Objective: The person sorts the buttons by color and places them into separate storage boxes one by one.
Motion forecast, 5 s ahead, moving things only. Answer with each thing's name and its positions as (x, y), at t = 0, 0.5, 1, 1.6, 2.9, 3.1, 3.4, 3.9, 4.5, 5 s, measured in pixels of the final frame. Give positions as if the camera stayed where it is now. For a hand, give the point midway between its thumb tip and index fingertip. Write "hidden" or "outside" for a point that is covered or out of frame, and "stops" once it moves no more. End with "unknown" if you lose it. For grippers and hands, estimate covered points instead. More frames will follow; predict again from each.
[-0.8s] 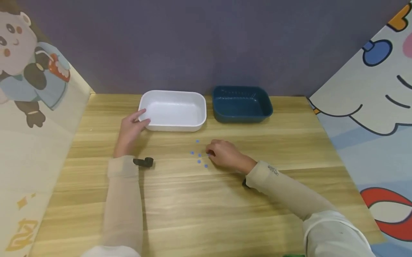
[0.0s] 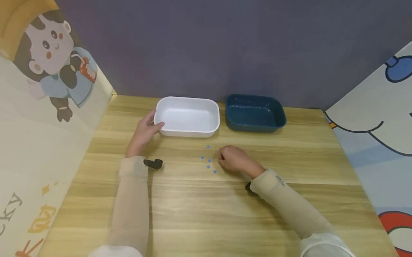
small blue button: hidden hidden hidden (217, 146) (208, 119) hidden hidden hidden hidden hidden
right hand: (223, 162) (222, 162) (225, 166) (218, 148) (211, 118) (212, 120) (214, 120) (215, 127) (211, 147) (209, 148)

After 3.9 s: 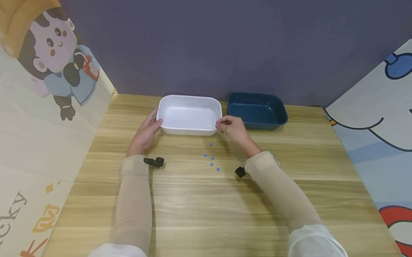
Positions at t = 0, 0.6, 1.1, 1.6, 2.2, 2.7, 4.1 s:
small blue button: (210, 144) (210, 144) (212, 146) (217, 139) (224, 131) (222, 126) (214, 129)
right hand: (218, 125) (214, 145) (212, 146) (219, 146) (225, 130) (223, 126) (219, 120)

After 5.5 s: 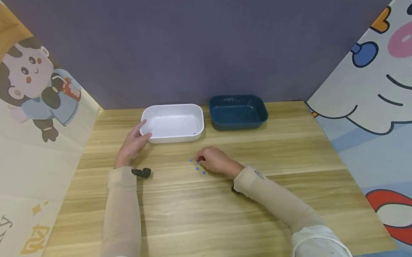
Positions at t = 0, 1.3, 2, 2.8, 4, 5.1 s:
small blue button: (198, 162) (197, 157) (199, 151) (199, 146) (198, 135) (196, 129)
right hand: (199, 162) (198, 160) (199, 152) (200, 145) (198, 135) (197, 126)

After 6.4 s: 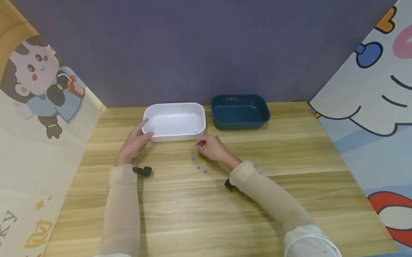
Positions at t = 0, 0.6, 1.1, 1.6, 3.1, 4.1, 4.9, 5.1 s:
small blue button: (192, 159) (192, 159) (192, 159) (193, 156) (196, 147) (195, 139) (197, 133) (197, 132)
right hand: (197, 148) (193, 159) (193, 160) (195, 159) (196, 147) (197, 139) (198, 134) (198, 132)

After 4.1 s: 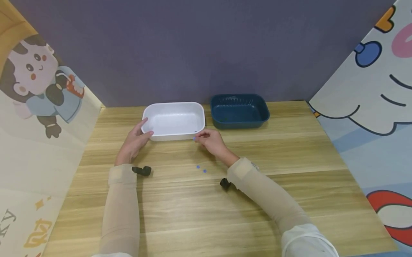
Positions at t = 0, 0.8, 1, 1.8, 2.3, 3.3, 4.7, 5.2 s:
small blue button: (194, 138) (196, 132) (196, 132) (195, 127) (195, 127) hidden hidden hidden
right hand: (196, 139) (198, 133) (197, 132) (196, 127) (197, 124) (197, 133) (200, 167) (201, 167)

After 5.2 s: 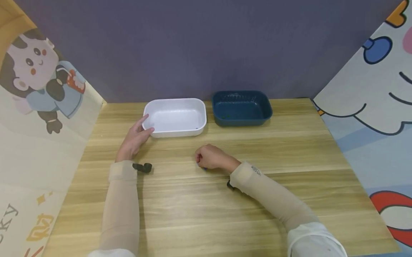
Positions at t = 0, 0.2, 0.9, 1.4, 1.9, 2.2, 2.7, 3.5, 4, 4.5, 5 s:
small blue button: (198, 163) (198, 163) (195, 157) (193, 150) (195, 144) (199, 134) (201, 130) (200, 125) (197, 123) stops
right hand: (201, 165) (201, 165) (197, 160) (194, 150) (195, 143) (201, 133) (202, 130) (202, 123) (203, 121) (205, 125) (203, 135)

